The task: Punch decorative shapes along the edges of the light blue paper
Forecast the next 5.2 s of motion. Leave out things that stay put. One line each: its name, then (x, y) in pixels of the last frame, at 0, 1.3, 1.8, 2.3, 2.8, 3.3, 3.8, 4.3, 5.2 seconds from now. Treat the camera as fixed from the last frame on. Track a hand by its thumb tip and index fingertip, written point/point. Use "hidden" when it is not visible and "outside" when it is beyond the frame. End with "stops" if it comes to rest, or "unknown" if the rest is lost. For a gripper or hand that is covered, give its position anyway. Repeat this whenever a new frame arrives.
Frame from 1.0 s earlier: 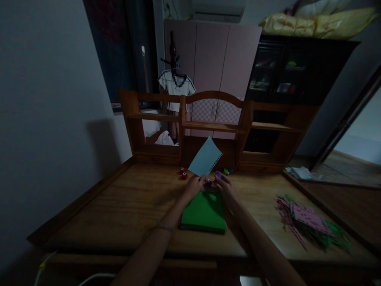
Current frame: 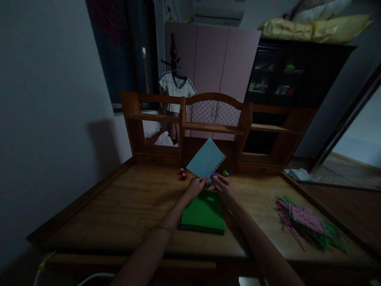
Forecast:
light blue paper sheet: (207, 160) hidden (203, 168) (210, 162) (214, 164) (212, 162) (213, 163) (215, 164) (216, 173)

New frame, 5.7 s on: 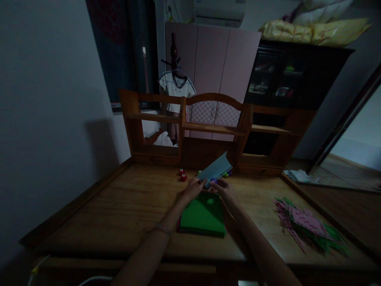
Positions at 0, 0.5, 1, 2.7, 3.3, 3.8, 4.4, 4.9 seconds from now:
light blue paper sheet: (216, 168) (213, 165) (214, 167) (209, 164) (207, 163) stops
purple craft punch: (214, 181) (214, 181) (214, 182) hidden (222, 180) (224, 180) (234, 181) (233, 182)

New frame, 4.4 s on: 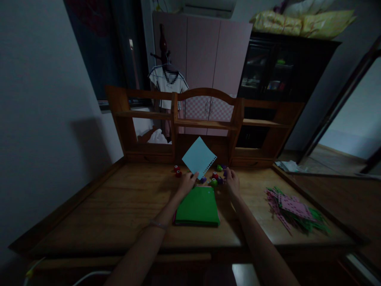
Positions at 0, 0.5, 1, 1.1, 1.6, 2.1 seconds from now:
right hand: (228, 169)/(224, 172) (218, 174)/(222, 171) unknown

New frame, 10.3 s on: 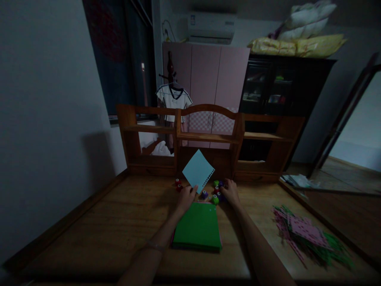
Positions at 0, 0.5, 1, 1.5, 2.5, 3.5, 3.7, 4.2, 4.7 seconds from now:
right hand: (223, 187)/(224, 180) (223, 188)/(221, 184) (222, 190)/(220, 183) (222, 190)/(220, 184) (222, 190)/(220, 184) (221, 189)/(221, 185) (221, 189)/(220, 185) (222, 190)/(216, 182) (220, 190)/(215, 186)

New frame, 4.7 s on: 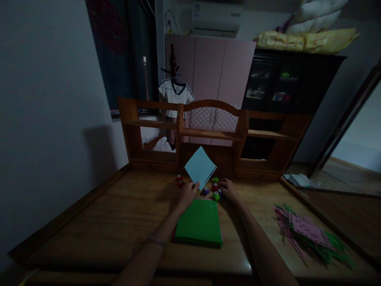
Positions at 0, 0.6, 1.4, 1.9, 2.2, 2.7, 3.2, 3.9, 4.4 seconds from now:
light blue paper sheet: (201, 168) (200, 168) (200, 167) (198, 167) (193, 163) (194, 163) (195, 162) (204, 170) (197, 173)
green craft punch: (215, 180) (216, 181) (220, 175) (223, 171) (207, 179) (204, 180) stops
right hand: (221, 187)/(216, 183) (218, 183)/(213, 182) (229, 174)/(229, 170) (222, 174)/(225, 171) (207, 184)/(207, 178) (208, 180)/(206, 179) (207, 182)/(204, 180) (205, 187)/(204, 181) (205, 185)/(204, 181)

